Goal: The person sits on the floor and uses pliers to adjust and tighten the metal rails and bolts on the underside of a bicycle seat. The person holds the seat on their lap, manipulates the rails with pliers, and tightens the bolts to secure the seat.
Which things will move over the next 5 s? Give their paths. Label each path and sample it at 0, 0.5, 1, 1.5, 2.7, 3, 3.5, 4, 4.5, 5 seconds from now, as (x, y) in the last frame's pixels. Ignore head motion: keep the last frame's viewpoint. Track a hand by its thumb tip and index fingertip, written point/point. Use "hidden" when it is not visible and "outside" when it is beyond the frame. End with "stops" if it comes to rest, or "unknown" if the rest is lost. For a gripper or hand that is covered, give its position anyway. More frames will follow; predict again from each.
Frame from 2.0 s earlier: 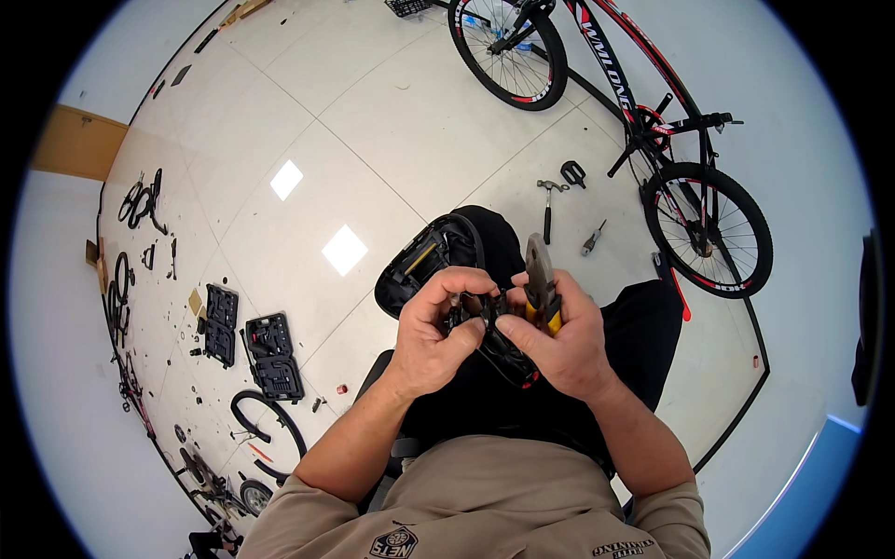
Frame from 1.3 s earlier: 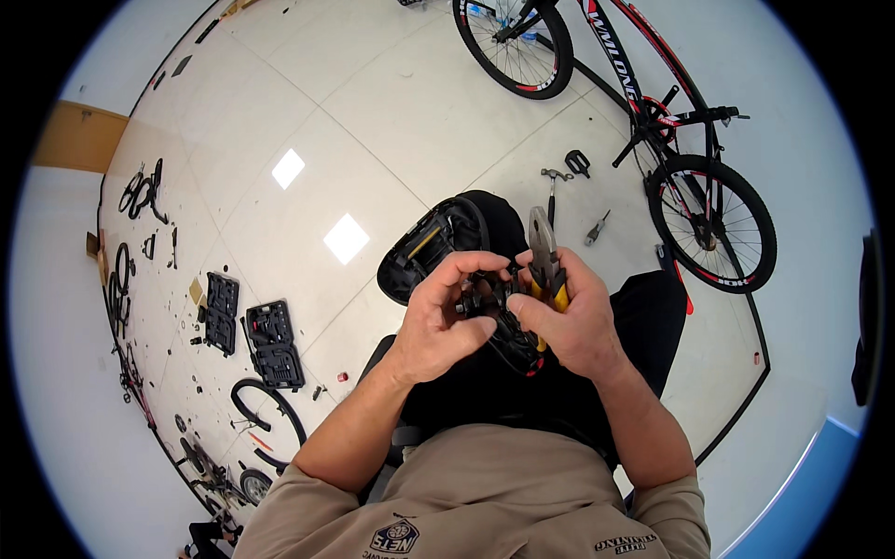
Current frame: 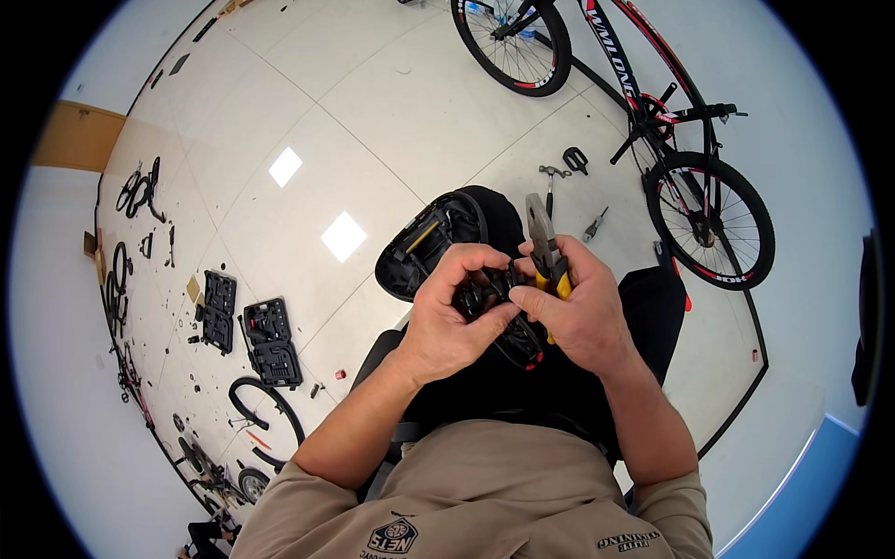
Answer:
yellow-handled pliers: (548, 260) (542, 264) (524, 253) (511, 247) (501, 255) (509, 249) (506, 247) (510, 244) (506, 251) (488, 251)
left hand: (510, 309)/(505, 262) (503, 301)/(498, 266) (480, 290)/(479, 261) (472, 285)/(468, 255) (470, 285)/(466, 254) (475, 301)/(469, 259) (480, 299)/(474, 254) (478, 292)/(471, 259) (476, 292)/(470, 262) (466, 288)/(451, 251)
right hand: (518, 290)/(526, 256) (511, 286)/(518, 256) (491, 274)/(497, 258) (482, 271)/(490, 253) (488, 284)/(480, 248) (493, 283)/(483, 247) (495, 282)/(486, 247) (494, 276)/(486, 244) (494, 282)/(482, 253) (489, 281)/(471, 250)

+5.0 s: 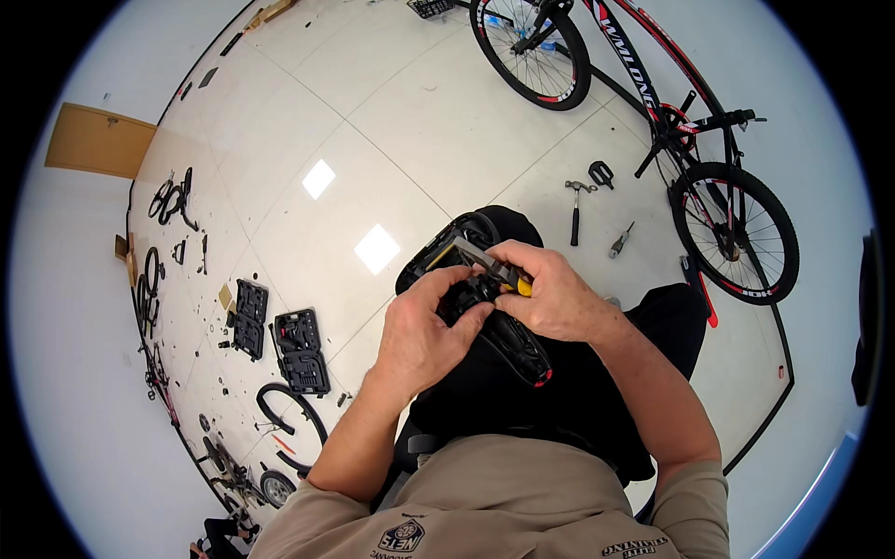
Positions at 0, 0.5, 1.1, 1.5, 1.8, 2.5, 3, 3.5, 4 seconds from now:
black bicycle saddle: (477, 291) (476, 292) (477, 291) (475, 289) (481, 287) (483, 294) (487, 292) (493, 284) (496, 285)
yellow-handled pliers: (503, 271) (509, 273) (504, 262) (495, 246) (505, 246) (509, 243) (512, 236) (524, 236) (529, 235)
left hand: (482, 307)/(467, 271) (477, 304)/(471, 276) (479, 304)/(462, 272) (468, 292)/(450, 263) (481, 296)/(464, 259) (447, 292)/(448, 262) (457, 296)/(459, 263) (463, 285)/(469, 257) (468, 279)/(475, 255)
right hand: (503, 300)/(487, 270) (505, 302)/(493, 274) (501, 291)/(487, 263) (493, 279)/(480, 252) (503, 277)/(490, 251) (504, 273)/(492, 249) (506, 271)/(494, 241) (517, 271)/(505, 238) (521, 270)/(507, 235)

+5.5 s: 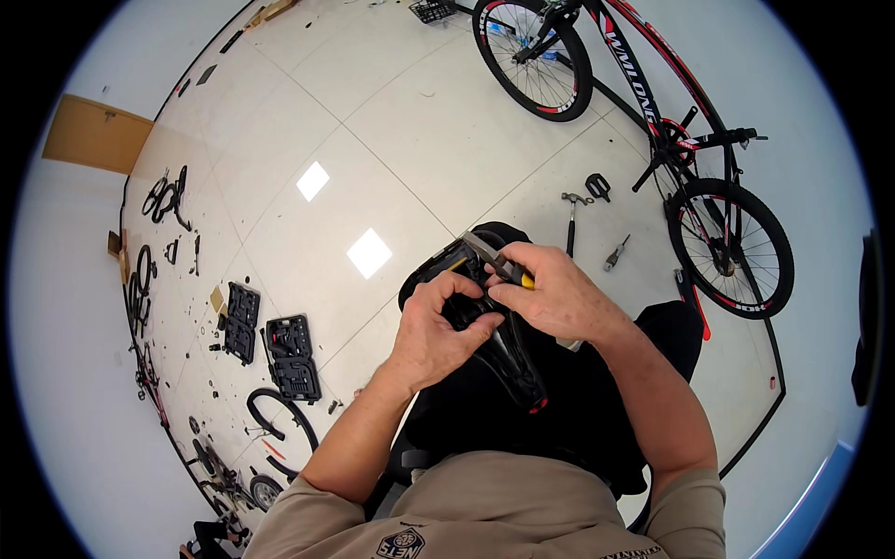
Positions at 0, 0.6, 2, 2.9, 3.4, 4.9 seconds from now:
yellow-handled pliers: (506, 267) (514, 282) (513, 272) (512, 282) stops
left hand: (493, 321)/(477, 296) (495, 318)/(479, 293) (483, 321)/(474, 285) (479, 327)/(475, 279) (477, 323)/(475, 271) (481, 324)/(469, 303)

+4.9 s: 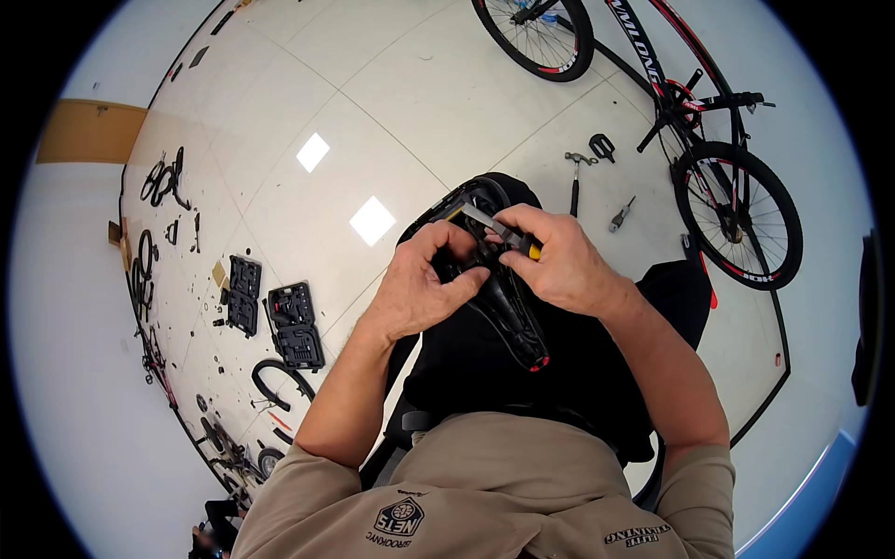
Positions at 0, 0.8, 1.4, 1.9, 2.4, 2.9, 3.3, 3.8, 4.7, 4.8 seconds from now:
yellow-handled pliers: (512, 238) (505, 232) (513, 244) (518, 241) (523, 237) (522, 237) (519, 237) (516, 237) (493, 237) (492, 236)
left hand: (480, 276)/(467, 255) (471, 267)/(461, 243) (449, 257)/(459, 227) (442, 272)/(452, 244) (451, 269)/(458, 251) (453, 282)/(459, 250) (447, 268)/(457, 249) (452, 288)/(448, 236) (453, 285)/(433, 249) (449, 283)/(432, 245)

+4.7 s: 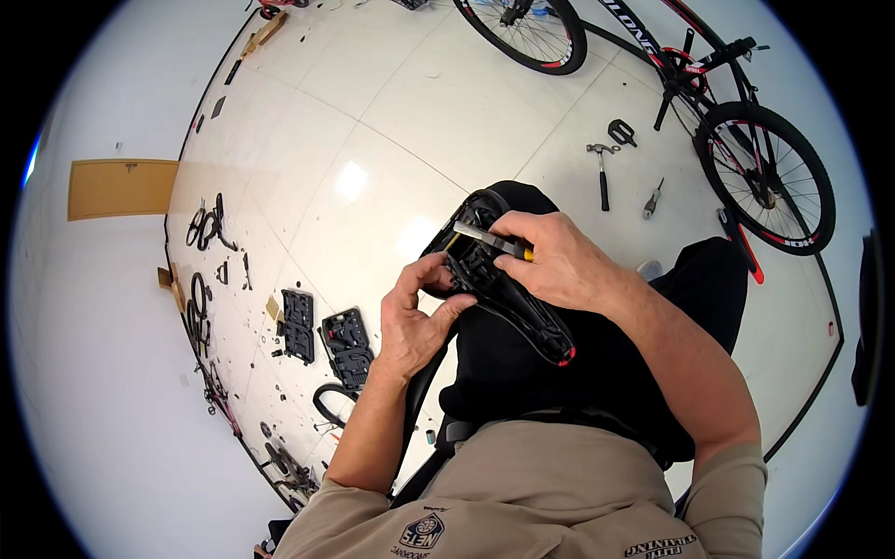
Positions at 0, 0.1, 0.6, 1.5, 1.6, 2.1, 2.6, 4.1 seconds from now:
black bicycle saddle: (485, 274) (485, 273) (486, 276) (486, 276) (486, 276) (487, 274) (493, 273) (522, 294)
yellow-handled pliers: (506, 245) (505, 243) (503, 242) (504, 243) (504, 243) (504, 242) (566, 235) (612, 176)
left hand: (475, 296)/(452, 264) (471, 294)/(450, 261) (445, 276)/(444, 258) (467, 288)/(446, 257) (469, 290)/(447, 257) (482, 297)/(450, 250) (461, 308)/(447, 243) (496, 272)/(505, 252)
right hand: (505, 261)/(499, 242) (503, 260)/(498, 242) (504, 257)/(496, 239) (504, 256)/(497, 240) (503, 256)/(496, 240) (504, 257)/(497, 238) (549, 257)/(548, 245) (586, 206)/(596, 189)

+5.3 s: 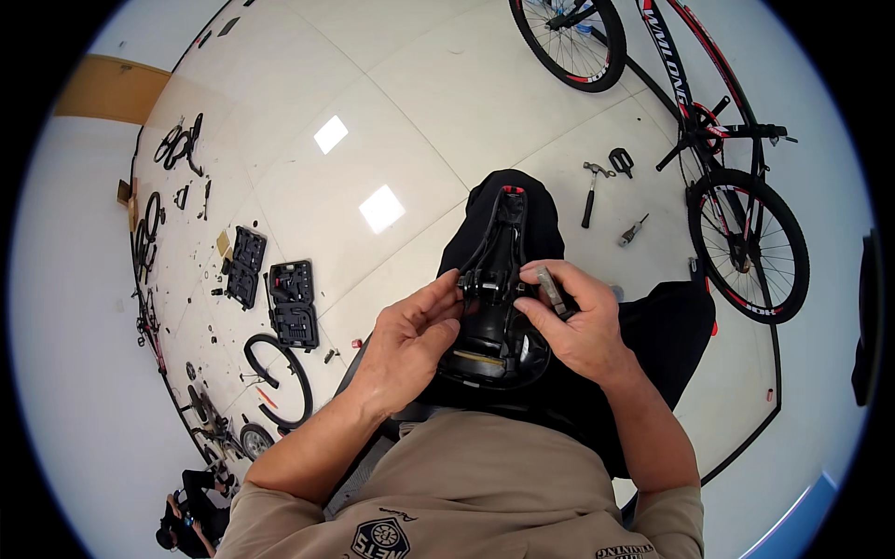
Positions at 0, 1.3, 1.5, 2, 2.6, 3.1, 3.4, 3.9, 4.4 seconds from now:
yellow-handled pliers: (557, 300) (550, 283) (556, 278) (574, 263) (575, 262) (567, 266) (567, 269) (563, 274) (562, 278)
left hand: (451, 323)/(457, 273) (499, 292)/(503, 265) (501, 285)/(512, 261) (516, 272)/(529, 251) (517, 255)/(531, 237) (489, 227)/(508, 202) (490, 256)/(503, 242) (474, 316)/(501, 252) (471, 321)/(497, 251)
right hand: (522, 304)/(527, 273) (523, 299)/(529, 275) (531, 294)/(536, 273) (543, 282)/(548, 254) (544, 261)/(545, 248) (532, 278)/(538, 253) (532, 281)/(539, 256) (528, 287)/(534, 262) (528, 288)/(534, 263)

